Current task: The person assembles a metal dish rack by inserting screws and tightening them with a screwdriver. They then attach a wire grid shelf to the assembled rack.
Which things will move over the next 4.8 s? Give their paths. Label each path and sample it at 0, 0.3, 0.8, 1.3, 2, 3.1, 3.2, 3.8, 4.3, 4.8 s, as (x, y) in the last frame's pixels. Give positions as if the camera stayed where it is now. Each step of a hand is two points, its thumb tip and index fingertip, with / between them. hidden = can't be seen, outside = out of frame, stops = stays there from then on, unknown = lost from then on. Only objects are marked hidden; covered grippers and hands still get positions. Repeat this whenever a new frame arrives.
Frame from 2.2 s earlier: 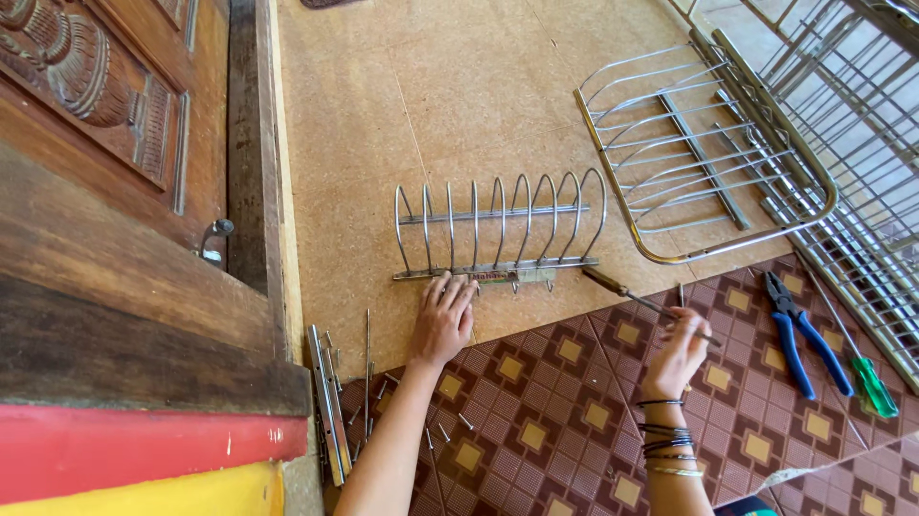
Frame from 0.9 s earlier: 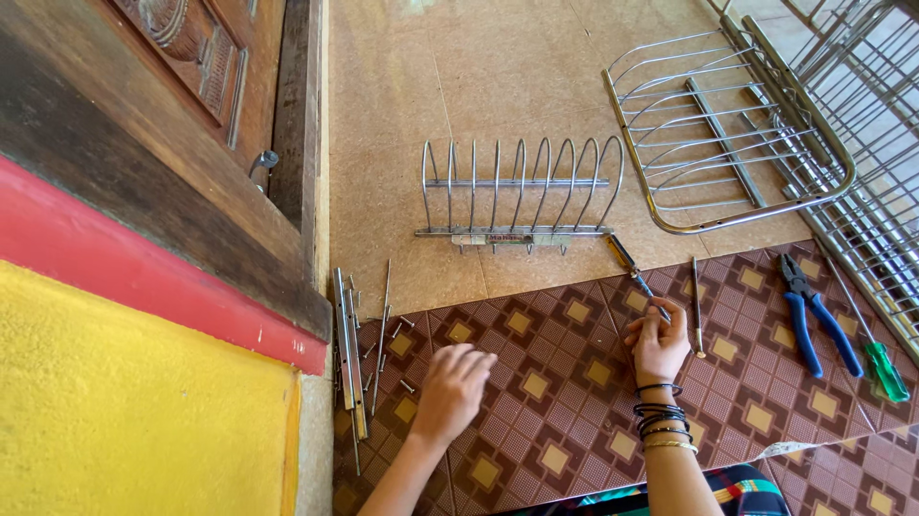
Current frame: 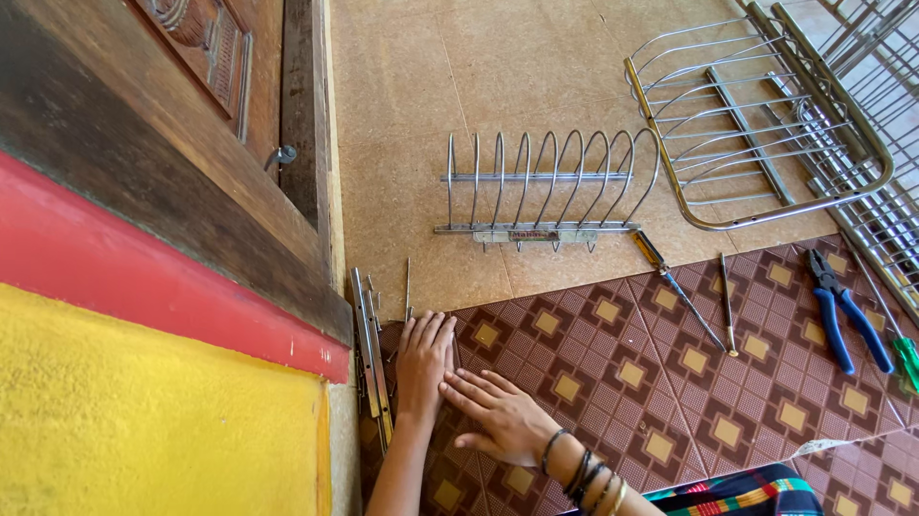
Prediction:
arched wire plate holder with hooks: (546, 192) (546, 192) (546, 192) (546, 192) (546, 192) (524, 165) (530, 155) (590, 108) stops
left hand: (447, 338)/(448, 319) (422, 327)/(424, 313) (500, 321)/(496, 307) (556, 301)/(550, 284) (537, 290)/(527, 274) (557, 239)/(549, 206) (549, 233)/(549, 200) (595, 242)/(577, 221) (620, 251)/(602, 224) (623, 254)/(604, 220)
right hand: (455, 431)/(443, 378) (530, 302)/(564, 261) (576, 288)/(606, 248) (571, 316)/(583, 276) (579, 301)/(588, 294) (575, 305)/(583, 331) (574, 305)/(582, 331) (574, 305)/(579, 326) (730, 221)/(736, 229) (724, 197)/(728, 193)

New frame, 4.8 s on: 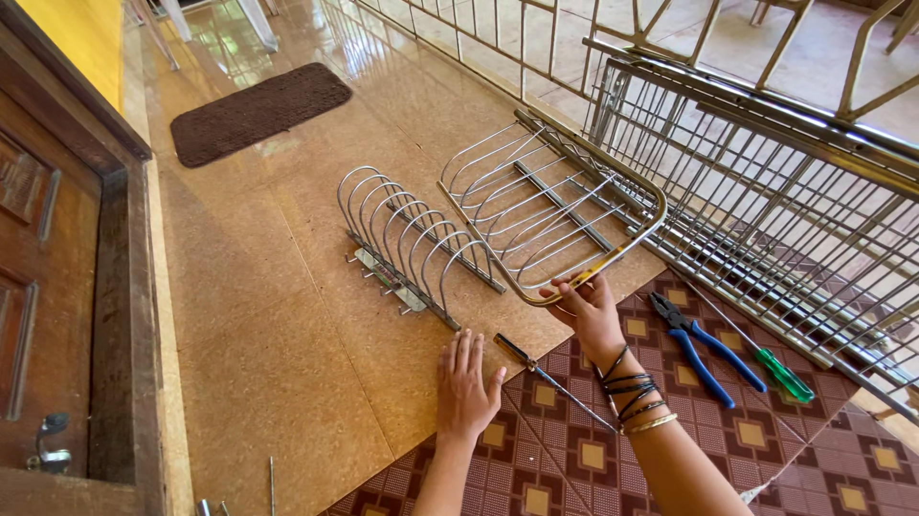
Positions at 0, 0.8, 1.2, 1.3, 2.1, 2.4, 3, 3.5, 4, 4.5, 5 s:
screwdriver with black and amber handle: (544, 376) (544, 376) (544, 376) (544, 376) (544, 376) (542, 362) (664, 336) stops
thin brown rod tool: (603, 384) (603, 384) (603, 384) (603, 384) (603, 384) (603, 384) (597, 357) (647, 327) (666, 352) stops
curved wire rack with U-shaped rim: (551, 208) (522, 209) (525, 211) (523, 206) (536, 207) stops
left hand: (501, 366)/(476, 334) (498, 363)/(472, 331) (498, 366)/(475, 331) (501, 367)/(481, 331) (499, 369)/(484, 334) (496, 366)/(480, 336) (498, 366)/(485, 341) (495, 366)/(484, 343) (493, 367)/(482, 343) (423, 408)/(415, 388) (350, 458)/(342, 433)
right hand: (567, 286)/(572, 279) (534, 293)/(549, 284) (538, 295)/(556, 283) (536, 292)/(553, 282) (520, 358)/(535, 338) (549, 371)/(550, 357) (597, 363)/(606, 349) (645, 352)/(644, 350) (542, 389)/(591, 358) (428, 451)/(419, 414) outside

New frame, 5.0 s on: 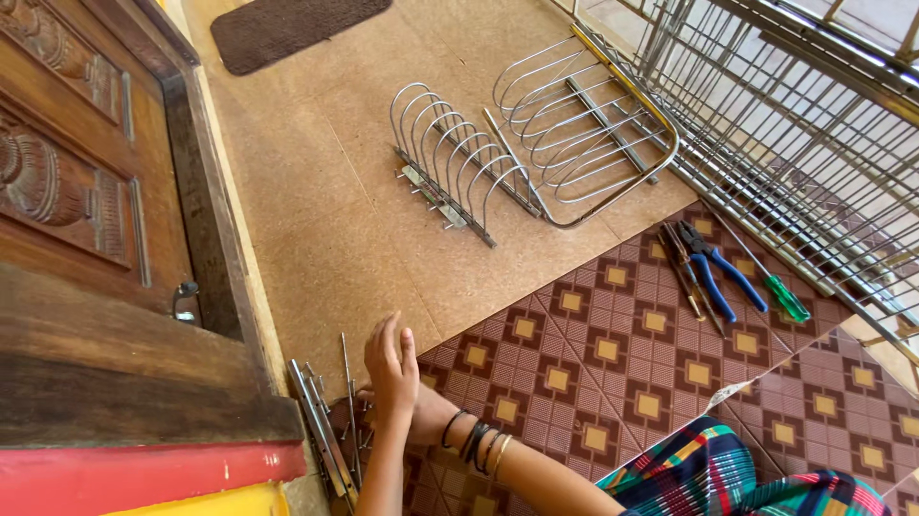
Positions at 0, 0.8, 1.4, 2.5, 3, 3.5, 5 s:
wire grid shelf with U-shaped tube: hidden hidden (857, 124) (834, 145) (847, 140) (836, 145) outside
stack of wire grid panels: (790, 136) (790, 136) (790, 136) (796, 157) (795, 152) (801, 162) (799, 167)
left hand: (404, 330)/(395, 314) (631, 318)/(647, 295) (796, 204)/(785, 173) (864, 100)/(771, 108) (851, 92)/(773, 110) (849, 109)/(783, 106) (831, 113)/(758, 114)
right hand: (381, 414)/(373, 385) (657, 289)/(663, 293) (858, 158)/(900, 120) (904, 122)/outside (911, 119)/(917, 126) (899, 124)/(904, 142) outside

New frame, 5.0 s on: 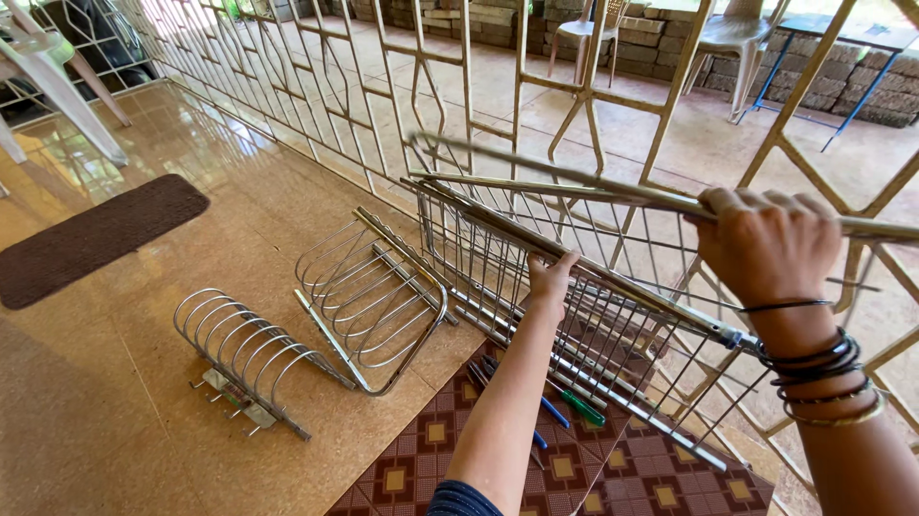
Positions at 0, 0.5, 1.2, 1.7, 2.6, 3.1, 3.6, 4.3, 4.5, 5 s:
wire grid shelf with U-shaped tube: (646, 251) (668, 180) (663, 212) (637, 257) outside outside outside outside outside outside
stack of wire grid panels: (553, 312) (557, 301) (541, 282) (553, 288) (563, 275) stops
left hand: (580, 252)/(539, 249) (571, 240)/(525, 246) (574, 221)/(561, 233) (566, 222)/(566, 234) outside outside outside outside outside/(190, 513) (197, 497)/(174, 511)
right hand: (703, 203)/(721, 217) (841, 127)/(858, 116) outside (905, 261)/outside (421, 458)/(444, 429) (308, 514)/(333, 463) (262, 496)/(294, 465) (375, 445)/(394, 438) (387, 459)/(401, 447) (395, 470)/(418, 466)

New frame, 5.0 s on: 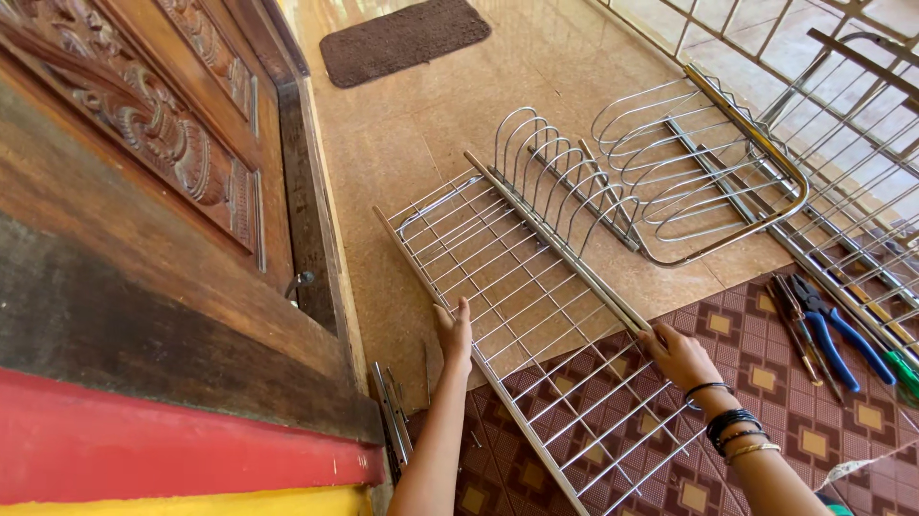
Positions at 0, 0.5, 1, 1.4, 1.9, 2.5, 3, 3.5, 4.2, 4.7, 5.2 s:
arched wire plate holder with hooks: (557, 186) (557, 186) (563, 193) (555, 184) (555, 184) (555, 184) (555, 184) (561, 191) (594, 199) (602, 200) (592, 167)
wire grid shelf with U-shaped tube: (543, 330) (554, 316) (573, 296) (573, 296) (538, 278) (518, 296) (516, 288) (503, 289) (480, 291) (490, 283) (490, 283)
left hand: (463, 295)/(433, 301) (536, 326)/(528, 312) (609, 232)/(568, 197) (604, 270)/(566, 222) (570, 273)/(552, 221) (569, 285)/(531, 231) (550, 243)/(506, 201) (552, 246)/(500, 213) (543, 259)/(502, 226) (623, 278)/(585, 240) (583, 236)/(561, 214)
right hand: (641, 332)/(653, 338) (659, 331)/(656, 326) (681, 308)/(679, 320) (686, 293)/(686, 307) (690, 295)/(694, 311) (691, 297)/(690, 309) (615, 251)/(627, 221) (602, 216)/(605, 198) (628, 263)/(634, 232) (669, 303)/(671, 289) (670, 304)/(671, 295)

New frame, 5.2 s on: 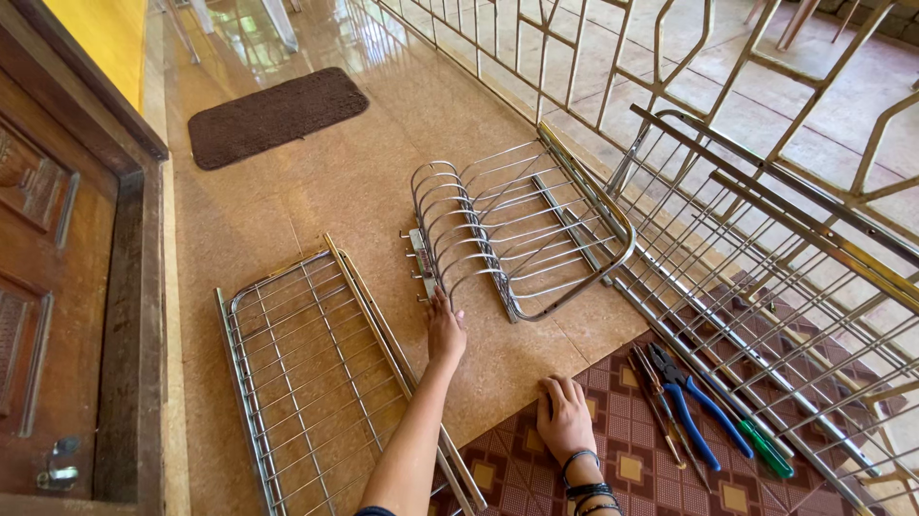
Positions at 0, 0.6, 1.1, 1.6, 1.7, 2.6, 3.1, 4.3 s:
wire grid shelf with U-shaped tube: (330, 394) (330, 394) (330, 394) (347, 406) (348, 406) (328, 434) stops
left hand: (462, 309)/(435, 287) (484, 305)/(448, 295) (478, 411)/(470, 383) (491, 424)/(465, 376) (490, 429)/(464, 378) (290, 514)/(248, 489) (284, 490)/(248, 473) (265, 416)/(278, 419)
right hand: (541, 394)/(542, 382) (544, 396)/(544, 382) (539, 391)/(543, 379) (525, 400)/(545, 372) (525, 406)/(546, 375) (530, 470)/(554, 427) (533, 468)/(559, 425) (533, 477)/(559, 435)

